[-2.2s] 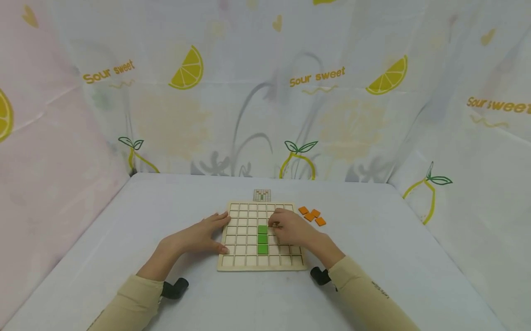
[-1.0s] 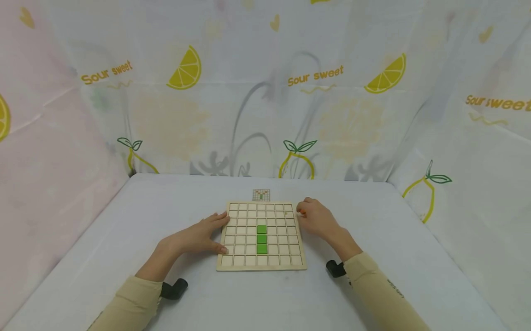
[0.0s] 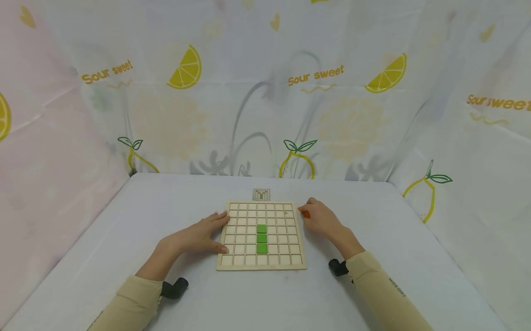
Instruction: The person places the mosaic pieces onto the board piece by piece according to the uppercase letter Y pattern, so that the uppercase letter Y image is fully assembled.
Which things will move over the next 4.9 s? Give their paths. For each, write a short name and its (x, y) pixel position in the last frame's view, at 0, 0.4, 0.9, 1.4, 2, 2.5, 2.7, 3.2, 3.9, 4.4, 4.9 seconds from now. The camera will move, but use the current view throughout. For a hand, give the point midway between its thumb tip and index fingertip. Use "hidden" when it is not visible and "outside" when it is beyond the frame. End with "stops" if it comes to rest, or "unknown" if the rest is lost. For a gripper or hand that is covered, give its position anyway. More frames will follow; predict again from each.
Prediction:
right hand: (298, 213) (298, 214) (297, 216) (296, 218) (298, 219) (299, 219) (299, 219) (300, 222) (301, 224) (301, 223) (296, 219)

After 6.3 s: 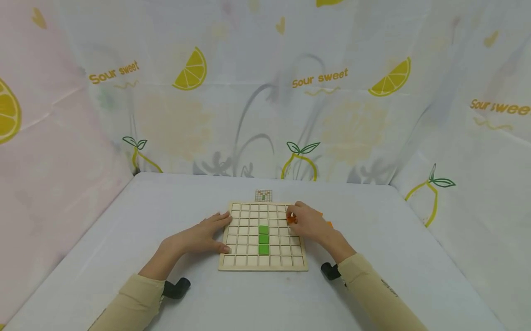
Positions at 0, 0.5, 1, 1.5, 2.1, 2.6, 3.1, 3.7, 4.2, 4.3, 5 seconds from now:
orange square mosaic tile: (291, 220) (287, 220) (279, 220) (270, 218) (258, 216) (251, 214) (247, 215) stops
right hand: (287, 222) (283, 221) (274, 223) (265, 222) (253, 219) (246, 218) (243, 218) (241, 216) (239, 216) (240, 216) (242, 221)

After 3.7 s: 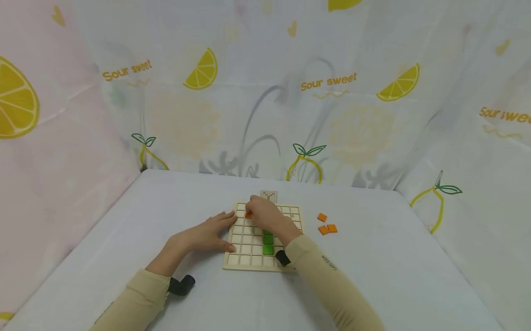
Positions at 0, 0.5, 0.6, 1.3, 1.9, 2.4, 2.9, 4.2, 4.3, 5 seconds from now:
right hand: (245, 216) (244, 216) (245, 216) (247, 221) (252, 223) (265, 222) (281, 217) (298, 222) (299, 222) (307, 224)

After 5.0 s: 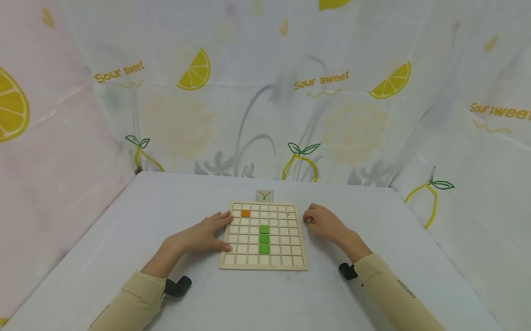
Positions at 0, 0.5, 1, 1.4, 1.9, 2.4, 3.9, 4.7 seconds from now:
orange square mosaic tile: hidden hidden hidden (319, 225) (319, 224) (318, 225) (304, 222) (300, 220)
right hand: (303, 222) (305, 222) (309, 224) (314, 228) (315, 228) (313, 229) (300, 225) (297, 222)

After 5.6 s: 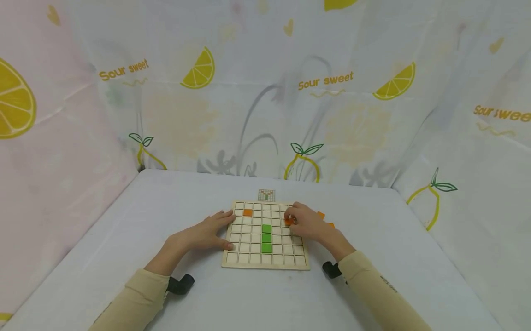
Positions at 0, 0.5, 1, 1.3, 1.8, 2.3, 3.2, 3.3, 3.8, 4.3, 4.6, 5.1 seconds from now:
orange square mosaic tile: (290, 222) (286, 221) (279, 220) (275, 219) (265, 220) (261, 220) (257, 221) stops
right hand: (285, 224) (282, 224) (274, 222) (268, 222) (261, 224) (256, 222) (251, 224) (252, 224) (255, 222) (256, 225) stops

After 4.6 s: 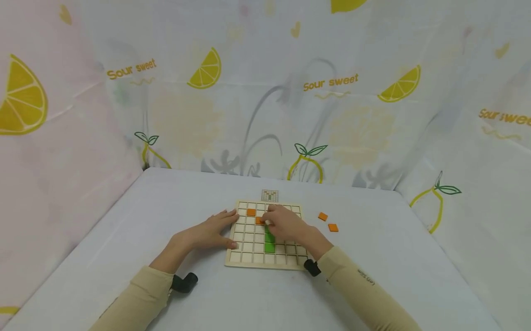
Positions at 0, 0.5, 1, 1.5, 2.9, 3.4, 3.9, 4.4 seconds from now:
right hand: (260, 224) (262, 225) (275, 222) (289, 222) (310, 224) (314, 227) stops

